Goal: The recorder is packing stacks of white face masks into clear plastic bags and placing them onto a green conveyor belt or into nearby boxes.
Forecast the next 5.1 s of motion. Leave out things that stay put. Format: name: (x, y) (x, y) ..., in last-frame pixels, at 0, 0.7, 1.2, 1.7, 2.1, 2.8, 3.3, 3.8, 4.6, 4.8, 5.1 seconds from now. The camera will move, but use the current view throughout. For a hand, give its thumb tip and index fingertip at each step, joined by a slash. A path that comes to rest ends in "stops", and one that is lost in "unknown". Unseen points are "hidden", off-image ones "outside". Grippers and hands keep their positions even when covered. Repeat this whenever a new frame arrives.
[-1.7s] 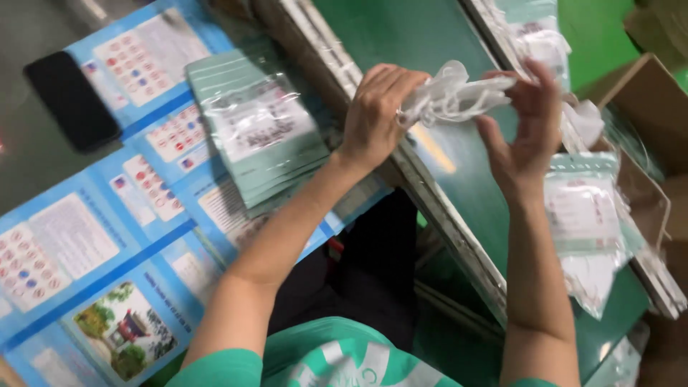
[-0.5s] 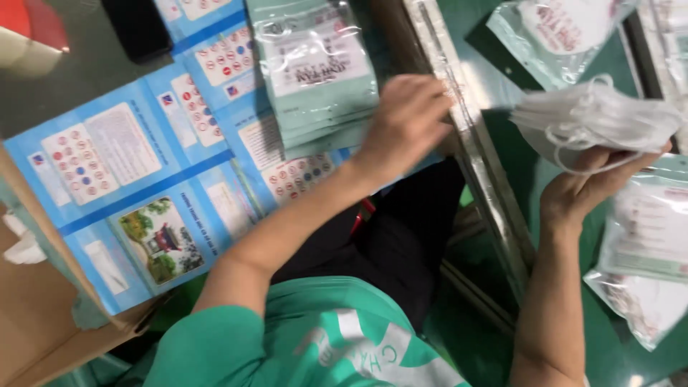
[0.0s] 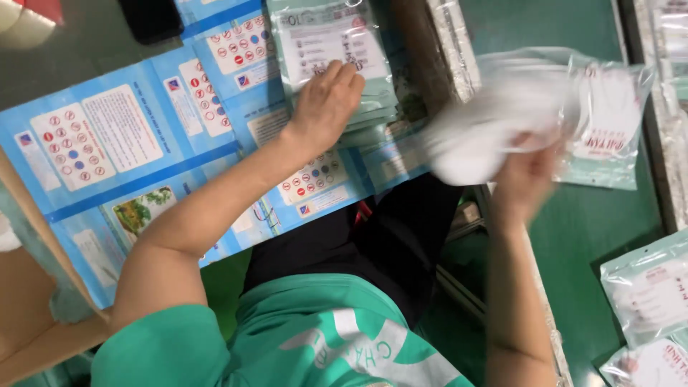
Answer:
stack of white face masks: (500, 120) (397, 109) (397, 117) (461, 98) (454, 179) (490, 236) (459, 222) (587, 302) outside stops
mint-green clear plastic bag: (331, 54) (374, 89) (340, 38) (453, 93) (426, 170) (464, 209) (444, 199) (512, 236) outside stops
left hand: (341, 99)/(349, 95) (397, 136)/(392, 135) (380, 113)/(370, 91) (460, 238)/(463, 221) (421, 167)/(432, 145) unknown
right hand: (524, 131)/(531, 120) (406, 117)/(424, 98) (430, 133)/(436, 110) (488, 157)/(478, 148) (434, 198)/(447, 182) (523, 189)/(513, 195) (486, 215)/(479, 207) (537, 254)/(539, 250) outside unknown

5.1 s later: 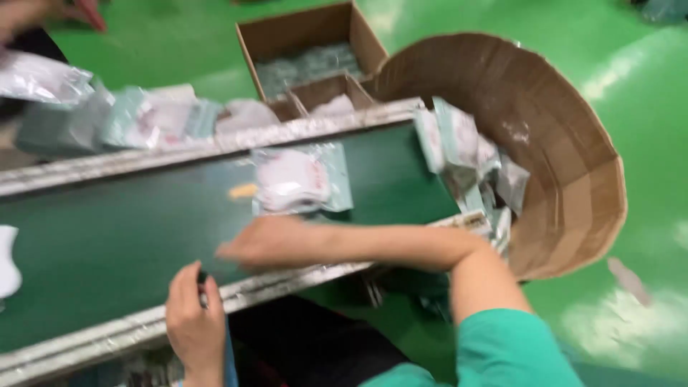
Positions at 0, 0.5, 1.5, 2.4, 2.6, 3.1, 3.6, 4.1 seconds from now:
stack of white face masks: (6, 263) (6, 263) (6, 263) (31, 334) (108, 262) (185, 238) (202, 241) (190, 223)
left hand: (209, 280)/(196, 263) (204, 287)/(186, 283) (199, 293)/(186, 286) (70, 334)/outside (98, 286)/(55, 290) (239, 257)/(140, 235) (231, 252)/(152, 232) (202, 261)/(170, 253)
right hand: (249, 266)/(231, 251) (186, 306)/(159, 293) (194, 279)/(161, 283) (96, 293)/(29, 309) (142, 300)/(67, 239) (212, 258)/(177, 186) (216, 264)/(190, 186) (216, 222)/(199, 206)

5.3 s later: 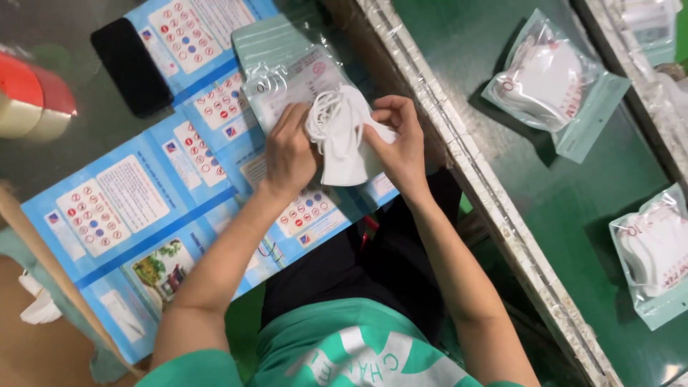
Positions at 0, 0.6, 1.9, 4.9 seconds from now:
stack of white face masks: (346, 134) (368, 126) hidden outside
mint-green clear plastic bag: (301, 99) (348, 54) (436, 194) outside
left hand: (329, 133)/(326, 114) (353, 147)/(333, 139) (433, 194)/(443, 180) unknown
right hand: (363, 127)/(367, 113) (387, 123)/(396, 106) (431, 209)/(437, 194) (471, 185)/(466, 160)

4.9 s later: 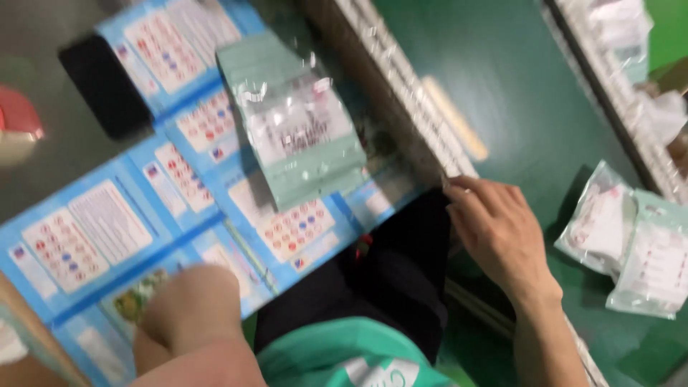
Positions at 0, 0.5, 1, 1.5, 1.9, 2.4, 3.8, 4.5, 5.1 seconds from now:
stack of white face masks: hidden hidden outside outside (561, 169) (556, 188) (541, 187) (544, 181) (377, 181)
mint-green clear plastic bag: (299, 129) (299, 129) (299, 129) (299, 129) (299, 129) (299, 129) (299, 129) (299, 129) (312, 155)
right hand: (453, 209)/(451, 186) (424, 145)/(420, 123) (482, 15)/outside (484, 47)/(466, 15) (555, 202)/(685, 152) (538, 217)/(675, 169) (523, 214)/(619, 168) (569, 198)/(579, 172) (393, 186)/(396, 173)

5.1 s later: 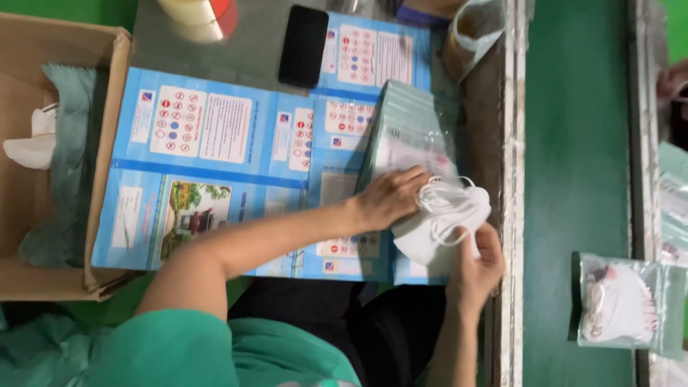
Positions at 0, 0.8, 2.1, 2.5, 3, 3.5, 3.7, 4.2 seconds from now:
stack of white face masks: (443, 220) (461, 231) hidden hidden (443, 307) hidden hidden hidden
mint-green clear plastic bag: (414, 167) (523, 172) (418, 264) (469, 291) (458, 301) outside hidden hidden
stack of white face masks: hidden hidden (559, 11) (559, 11) (559, 11) (559, 11) (559, 11) outside
left hand: (419, 189)/(435, 191) (458, 205)/(443, 157) (466, 299)/(472, 289) (428, 286)/(438, 265) (432, 292)/(432, 281) (514, 314)/(547, 273) (533, 286)/(563, 251) (517, 216)/(537, 178)
right hand: (461, 228)/(466, 221) (503, 239)/(509, 230) (482, 283)/(491, 282) (501, 266)/(501, 269) (498, 304)/(498, 307) outside (540, 321)/(587, 299) (566, 60)/(573, 8)

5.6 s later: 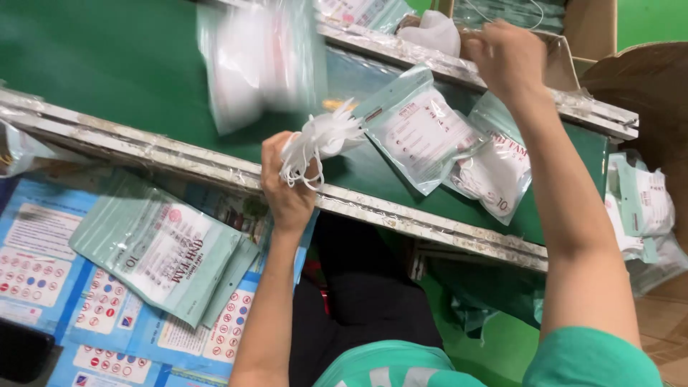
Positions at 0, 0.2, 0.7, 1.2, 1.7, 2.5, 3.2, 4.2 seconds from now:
stack of white face masks: (323, 140) (324, 147) (312, 170) (282, 149) (276, 156) (194, 221) (141, 385) (170, 341)
mint-green clear plastic bag: (167, 256) (167, 256) (167, 256) (167, 256) (167, 256) (163, 258) (171, 253) (172, 240)
single white face mask: (432, 34) (425, 28) (420, 28) hidden hidden hidden hidden hidden
left hand: (318, 152)/(302, 136) (322, 148)/(299, 128) (335, 156)/(314, 119) (314, 144)/(256, 78) (337, 176)/(277, 107) (211, 280)/(204, 277) (211, 299)/(203, 272) (164, 296)/(157, 299)
right hand: (474, 46)/(485, 49) (438, 33)/(430, 9) (441, 26)/(446, 16) (309, 164)/(308, 73) (308, 185)/(319, 88) (316, 122)/(307, 107) (241, 252)/(225, 242) (228, 266)/(228, 251)

